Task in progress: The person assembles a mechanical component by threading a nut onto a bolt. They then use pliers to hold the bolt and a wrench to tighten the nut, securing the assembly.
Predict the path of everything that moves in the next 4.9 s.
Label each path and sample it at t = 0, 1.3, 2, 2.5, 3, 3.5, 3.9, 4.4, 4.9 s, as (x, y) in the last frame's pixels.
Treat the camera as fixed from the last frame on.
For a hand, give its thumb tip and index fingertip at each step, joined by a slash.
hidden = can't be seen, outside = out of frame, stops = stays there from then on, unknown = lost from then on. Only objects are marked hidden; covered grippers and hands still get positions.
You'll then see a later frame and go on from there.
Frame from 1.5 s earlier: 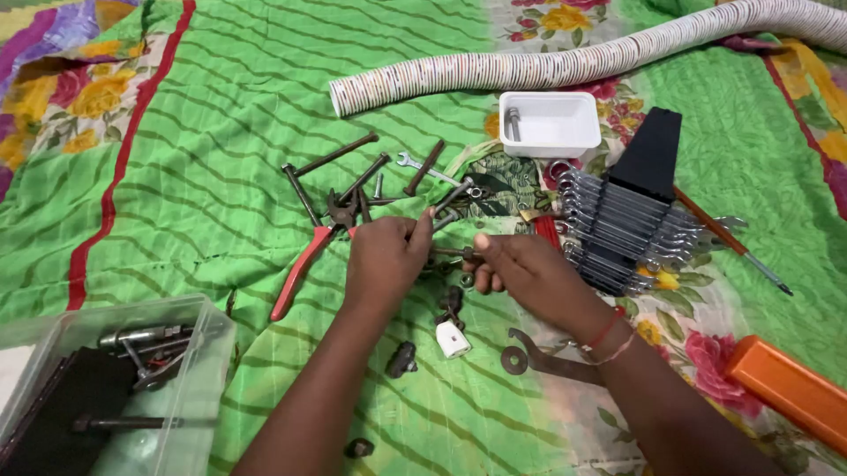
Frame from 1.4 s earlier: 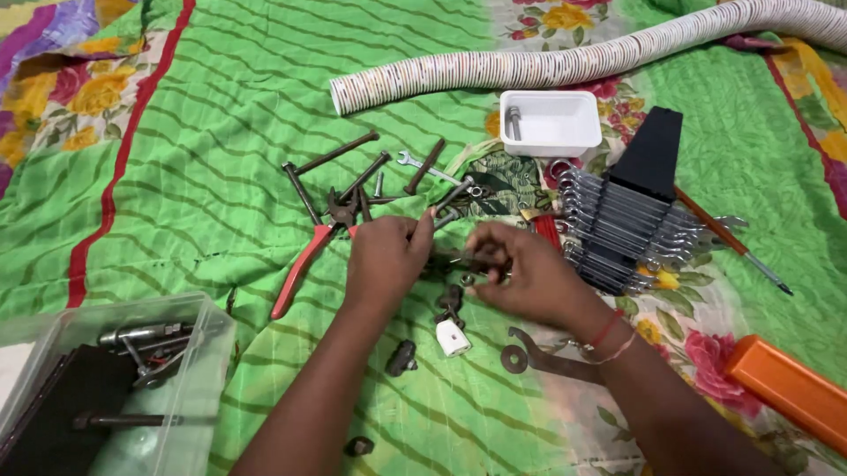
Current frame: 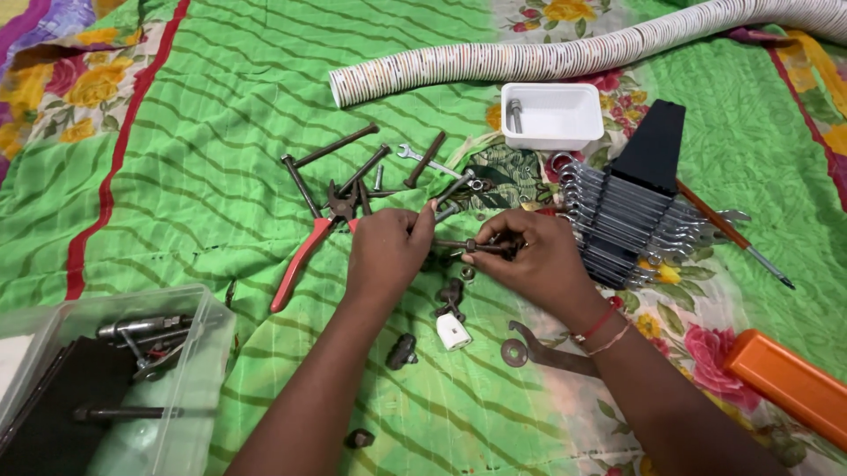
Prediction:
long dark bolt: (457, 245) (461, 231) (456, 226) (457, 228) (458, 233) stops
small dark hex nut: (470, 245) (480, 231) (473, 225) (474, 228) stops
left hand: (433, 204)/(416, 241) (438, 235)/(444, 229) (431, 235)/(434, 226) (432, 235)/(435, 226) (435, 236)/(436, 226) stops
right hand: (468, 260)/(480, 243) (483, 226)/(484, 225) (470, 238)/(473, 219) (469, 240)/(472, 220) (465, 243)/(478, 226) (465, 239)/(479, 222) (465, 243)/(478, 227) (465, 245)/(474, 225) (466, 251)/(474, 219)

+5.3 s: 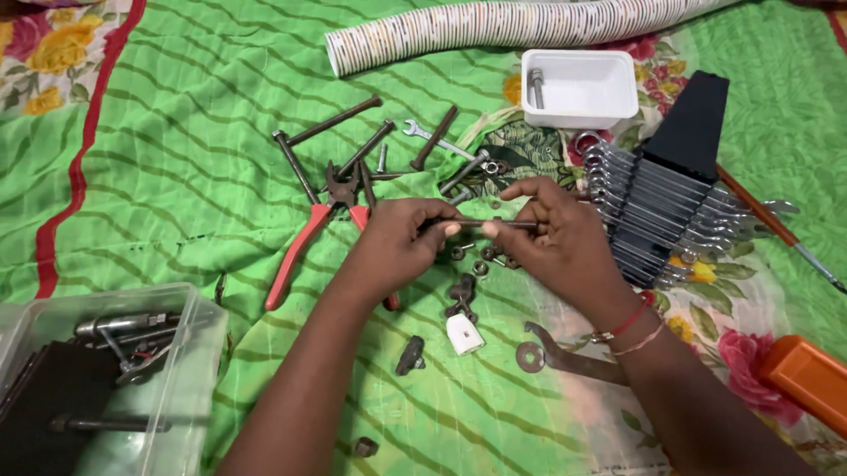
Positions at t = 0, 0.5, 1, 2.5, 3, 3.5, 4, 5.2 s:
long dark bolt: (480, 222) (480, 231) (479, 229) (483, 236) (480, 235) (475, 238) (484, 237) (479, 245)
small dark hex nut: (496, 222) (492, 230) (493, 229) (493, 235) (490, 234) (487, 238) (485, 238) (480, 245)
left hand: (455, 228)/(456, 221) (455, 235)/(461, 225) (456, 234)/(459, 226) (455, 238)/(461, 229) (453, 238)/(460, 227) (456, 240)/(460, 229) (457, 239)/(460, 225) (453, 247)/(455, 237)
right hand: (489, 232)/(505, 201) (488, 240)/(507, 205) (488, 241)/(508, 204) (490, 241)/(500, 191) (495, 231)/(496, 191) (493, 226)/(493, 189) (482, 249)/(488, 202) (481, 230)/(477, 218)

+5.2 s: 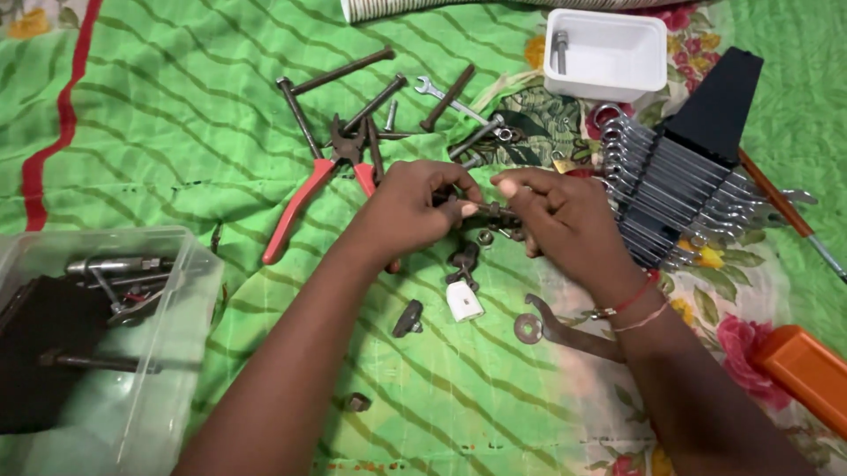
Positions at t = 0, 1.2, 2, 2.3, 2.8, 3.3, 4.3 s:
long dark bolt: (492, 212) (492, 202) (492, 202) (496, 203) (499, 211) (485, 214) (502, 176)
small dark hex nut: (494, 212) hidden (488, 203) (491, 203) (488, 210) (457, 208) hidden
left hand: (465, 213)/(469, 202) (475, 208)/(475, 198) (477, 205)/(475, 195) (476, 205)/(476, 193) (473, 210)/(473, 200) (491, 237)/(491, 195) (489, 197)/(488, 174)
right hand: (497, 195)/(493, 184) (494, 215)/(501, 192) (493, 204)/(491, 177) (503, 194)/(493, 178) (487, 224)/(495, 177) (499, 194)/(500, 168) (513, 188)/(520, 159)

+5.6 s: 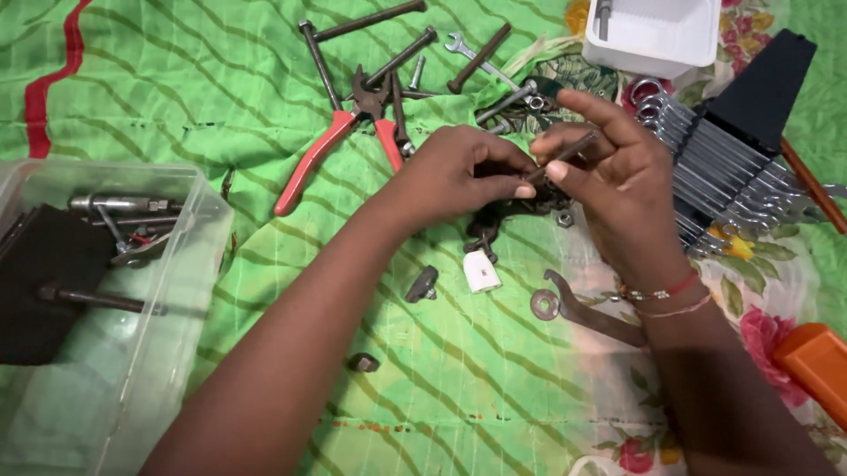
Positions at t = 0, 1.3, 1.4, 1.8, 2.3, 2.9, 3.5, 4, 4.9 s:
long dark bolt: (545, 171) (518, 145) (508, 140) (516, 140) (510, 145) (513, 161) (514, 153) (515, 171) (518, 179)
small dark hex nut: hidden (484, 139) (486, 127) (509, 115) (503, 122) (510, 127) (510, 131) (510, 138) (515, 144)
left hand: (527, 198)/(533, 174) (525, 151)/(522, 132) (521, 148)/(513, 124) (523, 143)/(491, 57) (514, 145)/(488, 60) (517, 153)/(493, 62) (523, 153)/(494, 67) (522, 154)/(495, 68) (524, 162)/(502, 74)
right hand: (549, 173)/(565, 105) (576, 155)/(564, 149) (564, 161)/(552, 155) (505, 211)/(520, 176) (509, 197)/(515, 181) (512, 186)/(502, 171) (507, 203)/(512, 175) (518, 195)/(502, 179) (514, 200)/(505, 200)

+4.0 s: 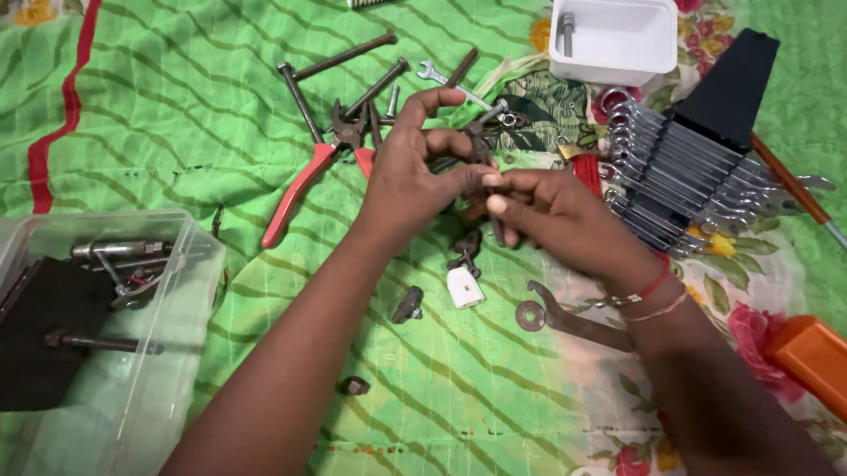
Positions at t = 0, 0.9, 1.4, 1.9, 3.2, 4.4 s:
long dark bolt: (488, 189) (492, 197) (496, 198) (498, 190) (493, 178) (349, 75)
small dark hex nut: (480, 159) (485, 165) (490, 165) (486, 156) (488, 159) (340, 41)
red-handled pliers: (344, 152) (344, 152) (344, 152) (344, 152) (344, 152) (448, 135)
left hand: (493, 173)/(461, 96) (495, 181)/(468, 101) (497, 183)/(473, 105) (495, 175)/(466, 111) (493, 176)/(492, 138) (348, 56)/(342, 31)
right hand: (493, 212)/(478, 197) (489, 217)/(482, 217) (490, 215)/(489, 217) (481, 213)/(505, 205) (494, 206)/(494, 186) (494, 213)/(479, 168)

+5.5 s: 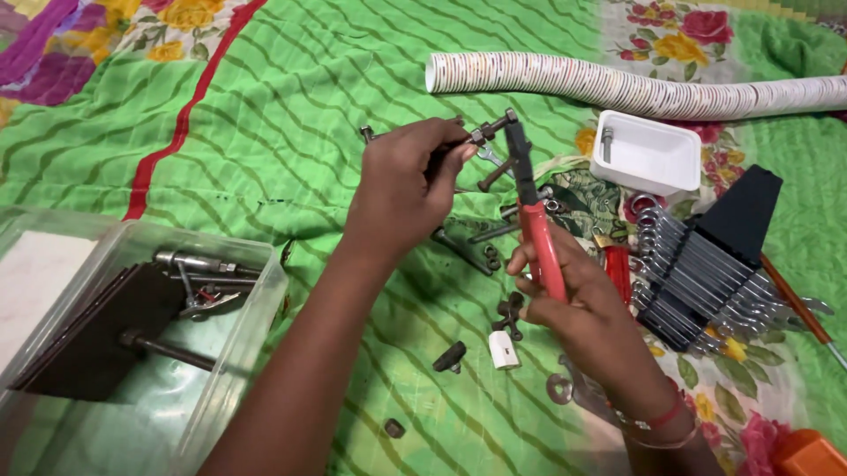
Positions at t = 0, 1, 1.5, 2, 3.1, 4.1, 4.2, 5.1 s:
long dark bolt: (461, 143) (482, 169) (505, 175) (536, 154) (510, 157) (506, 163) (502, 160) (477, 150)
small dark hex nut: (482, 135) (496, 163) (531, 156) (565, 148) (547, 156) (545, 155) (545, 151) (517, 144)
red-handled pliers: (532, 214) (532, 223) (557, 222) (575, 219) (554, 222) (540, 217) (536, 219) (529, 217)
left hand: (470, 149)/(462, 138) (478, 173)/(477, 180) (512, 188)/(508, 186) (580, 248)/(562, 199) (504, 160)/(520, 140) (529, 168)/(531, 139) (527, 166)/(530, 141) (500, 150)/(503, 139)
right hand: (526, 314)/(515, 272) (534, 293)/(514, 253) (574, 274)/(559, 256) (564, 275)/(560, 251) (520, 287)/(525, 274) (524, 302)/(524, 283) (520, 303)/(519, 283) (511, 300)/(511, 277)

